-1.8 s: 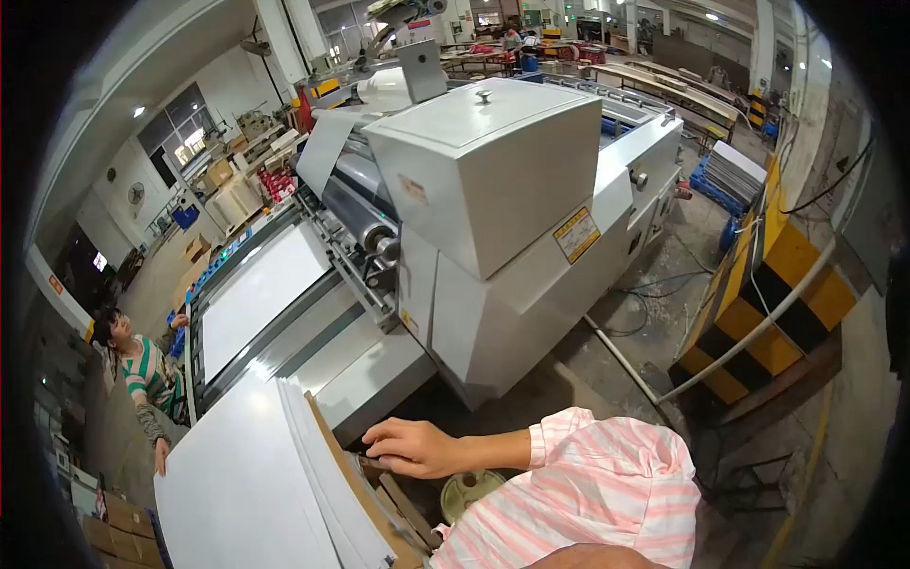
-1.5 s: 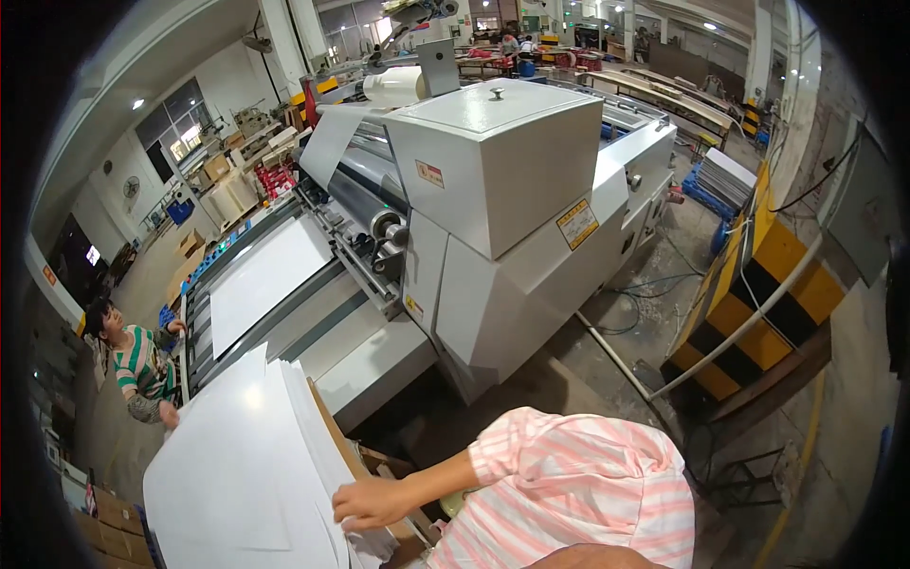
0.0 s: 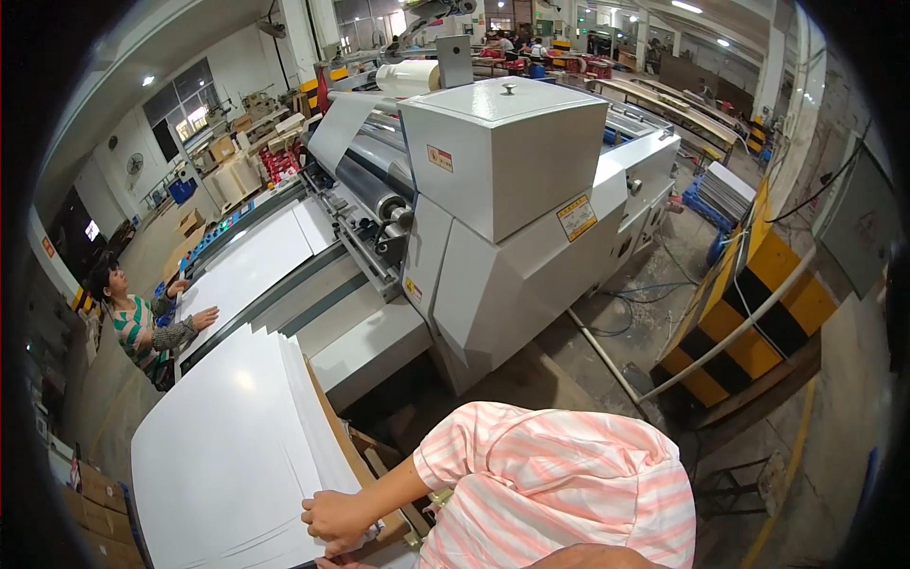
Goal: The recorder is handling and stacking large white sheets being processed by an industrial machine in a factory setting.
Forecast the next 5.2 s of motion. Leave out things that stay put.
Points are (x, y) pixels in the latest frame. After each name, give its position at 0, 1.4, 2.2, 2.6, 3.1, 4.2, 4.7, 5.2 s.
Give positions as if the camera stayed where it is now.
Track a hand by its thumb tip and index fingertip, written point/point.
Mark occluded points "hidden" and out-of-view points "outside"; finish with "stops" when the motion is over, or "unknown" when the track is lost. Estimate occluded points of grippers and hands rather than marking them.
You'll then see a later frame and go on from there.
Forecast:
right hand: (334, 548)/(331, 531) (329, 546)/(327, 532) (337, 542)/(332, 533) (286, 533)/(290, 524) (333, 535)/(330, 528) (338, 539)/(335, 531) (293, 537)/(295, 528) (338, 534)/(332, 528)

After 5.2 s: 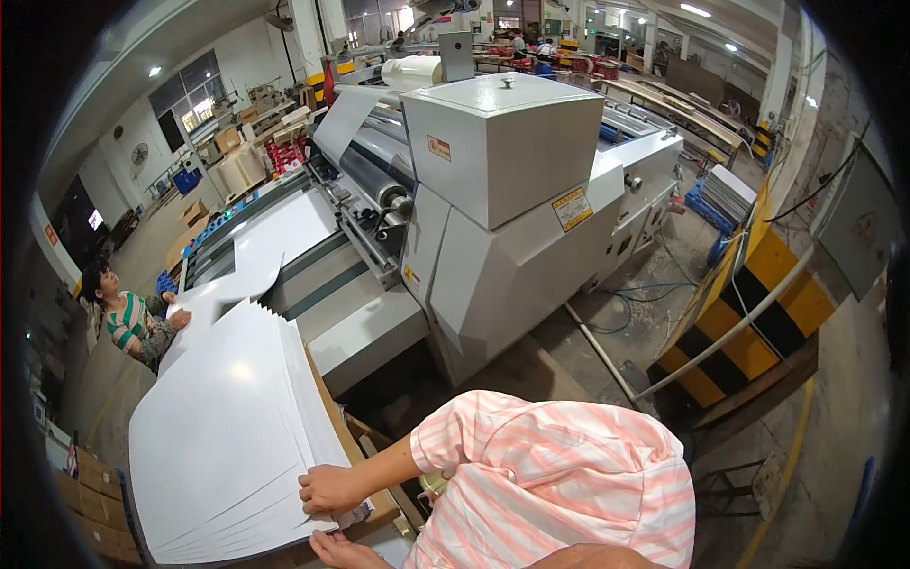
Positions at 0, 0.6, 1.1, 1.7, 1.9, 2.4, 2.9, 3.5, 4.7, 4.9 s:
bunch of large white sheets: (223, 430) (214, 429) (222, 429) (210, 432) (217, 439) (213, 492) (205, 475) (221, 432) stops
left hand: (313, 533)/(310, 527) (309, 535)/(298, 531) (319, 530)/(318, 524) (331, 526)/(315, 517) (331, 532)/(306, 537) (332, 525)/(320, 519) (360, 520)/(337, 516) (335, 528)/(320, 525) (319, 532)/(313, 527) (311, 539)/(301, 532)
right hand: (327, 515)/(321, 509) (291, 515)/(295, 505) (329, 513)/(324, 507) (289, 510)/(287, 501) (324, 516)/(314, 511) (340, 511)/(315, 508) (298, 507)/(296, 505) (321, 517)/(312, 513) (326, 518)/(317, 512) (329, 534)/(313, 522)

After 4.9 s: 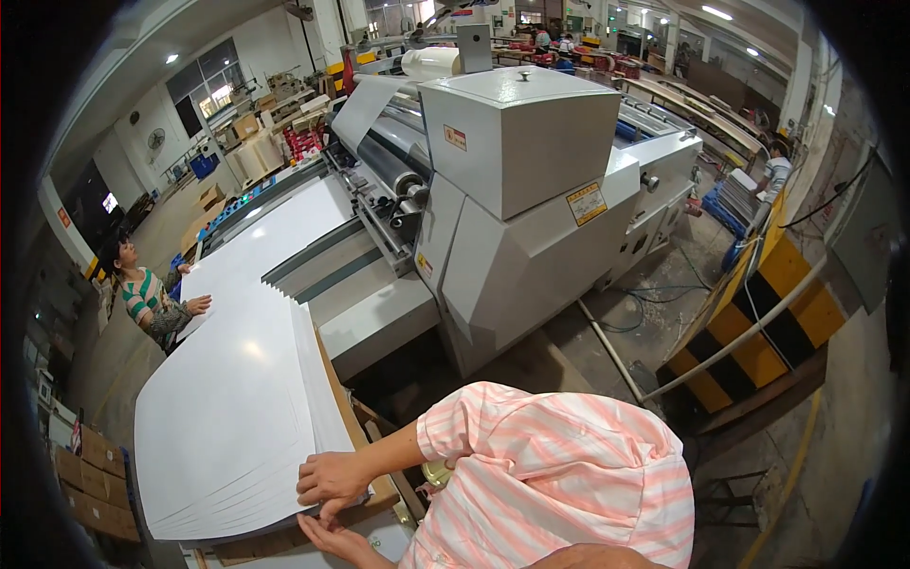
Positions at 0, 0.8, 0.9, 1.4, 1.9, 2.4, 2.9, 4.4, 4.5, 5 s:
bunch of large white sheets: (230, 407) (223, 398) (217, 402) (223, 408) (220, 410) (225, 406) (227, 407) (211, 413) (216, 410) (227, 405)
right hand: (327, 514)/(311, 502) (264, 484)/(270, 484) (267, 489)/(273, 488) (319, 496)/(311, 492) (316, 505)/(317, 494) (318, 508)/(314, 500) (316, 501)/(310, 491) (316, 496)/(303, 494) (320, 495)/(305, 493) (320, 505)/(302, 502)

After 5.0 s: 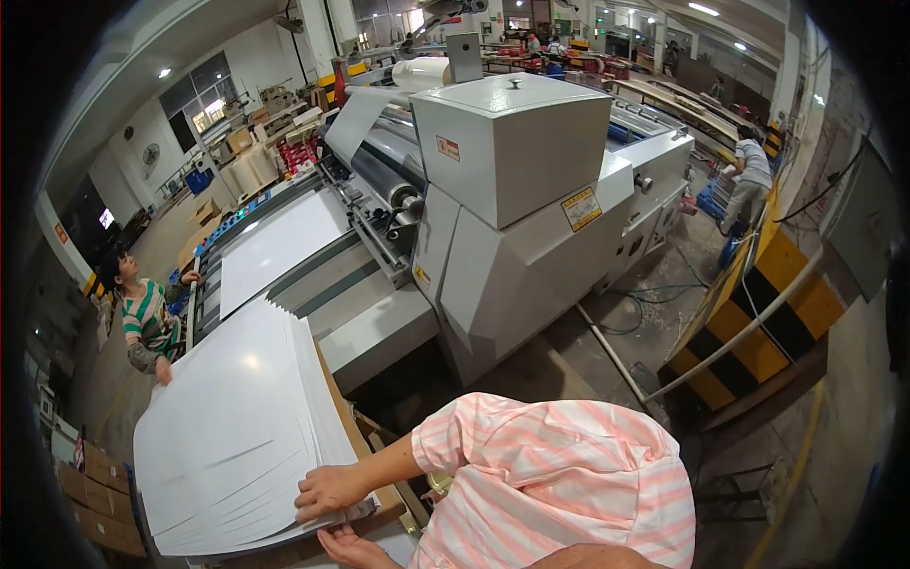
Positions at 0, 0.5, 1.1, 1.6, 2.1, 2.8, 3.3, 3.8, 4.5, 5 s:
left hand: (321, 533)/(318, 524) (317, 528)/(315, 519) (326, 526)/(330, 519) (333, 522)/(334, 516) (332, 521)/(318, 514) (320, 530)/(310, 527) (318, 531)/(309, 527) (323, 527)/(320, 523) (317, 532)/(298, 525) (320, 528)/(322, 523)
right hand: (327, 518)/(309, 516) (330, 522)/(327, 506) (310, 514)/(309, 500) (326, 510)/(322, 506) (279, 495)/(280, 492) (329, 513)/(318, 508) (306, 511)/(307, 502) (324, 508)/(321, 503) (320, 511)/(308, 505) (311, 510)/(310, 505)

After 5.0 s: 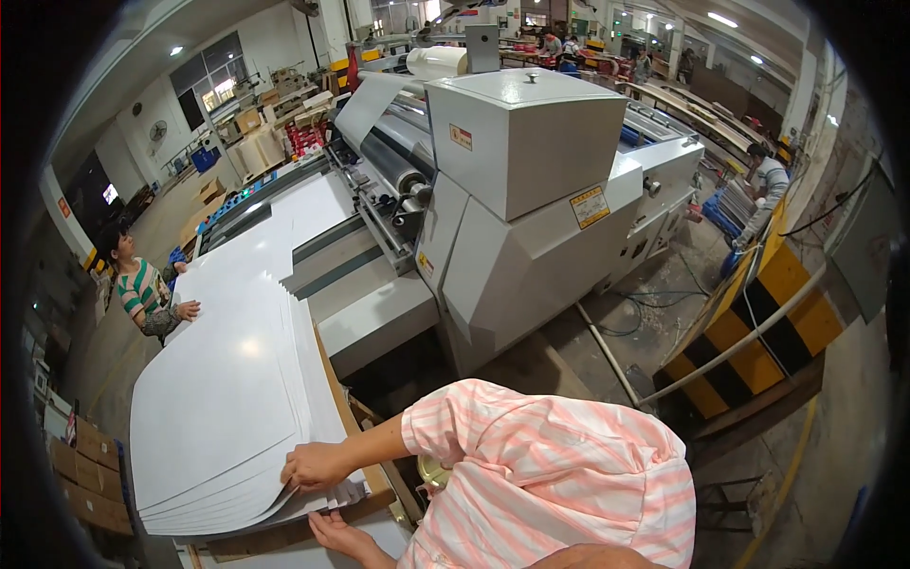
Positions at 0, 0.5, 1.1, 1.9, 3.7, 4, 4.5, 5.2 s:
bunch of large white sheets: (223, 404) (222, 405) (219, 407) (220, 405) (217, 407) (220, 433) (212, 429) (228, 446)
left hand: (311, 514)/(312, 509) (309, 518)/(295, 509) (309, 516)/(304, 512) (308, 515)/(301, 505) (325, 518)/(316, 516) (330, 500)/(340, 500) (321, 501)/(325, 488) (328, 489)/(333, 487)
right hand: (302, 495)/(302, 491) (329, 502)/(308, 497) (304, 498)/(302, 494) (323, 496)/(314, 487) (283, 487)/(279, 481) (331, 480)/(324, 474) (298, 466)/(285, 460) (309, 474)/(303, 470)

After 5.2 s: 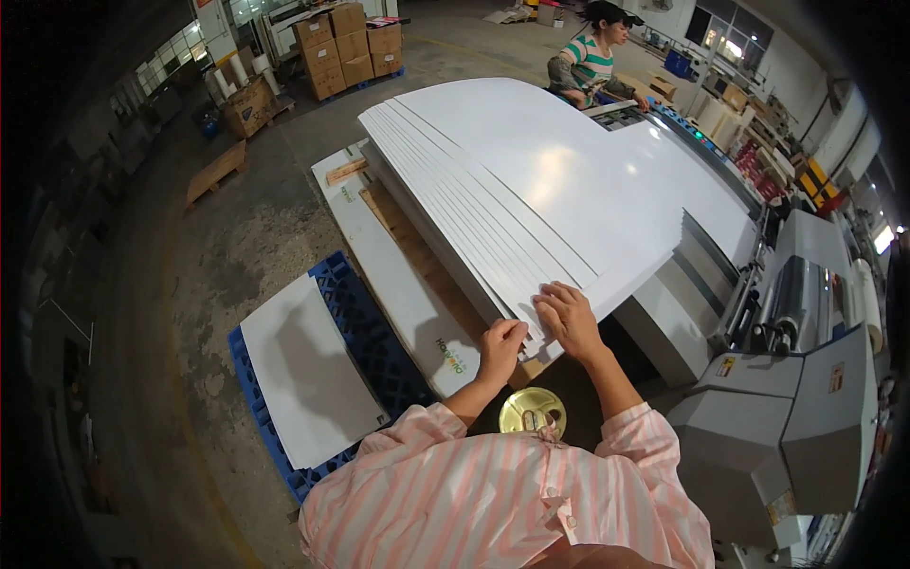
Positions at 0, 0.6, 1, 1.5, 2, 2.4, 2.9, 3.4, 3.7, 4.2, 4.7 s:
bunch of large white sheets: (515, 199) (531, 189) (575, 199) stops
left hand: (525, 326)/(525, 329) (502, 324)/(505, 325) (496, 314)/(498, 310) (472, 299)/(468, 295) (460, 296)/(458, 298) (475, 325)/(473, 327) (487, 345)/(484, 347) (487, 372)/(483, 372) (491, 370)/(487, 370) (490, 338)/(485, 339) (484, 305)/(482, 307)
right hand: (544, 308)/(542, 297) (552, 341)/(554, 328) (779, 394)/(801, 387) (849, 401)/(860, 407) (846, 406)/(858, 411) (843, 409)/(859, 411) (846, 409)/(861, 409) (845, 408)/(861, 409) (844, 410)/(861, 410) (841, 414)/(861, 417) (576, 514)/(596, 514)

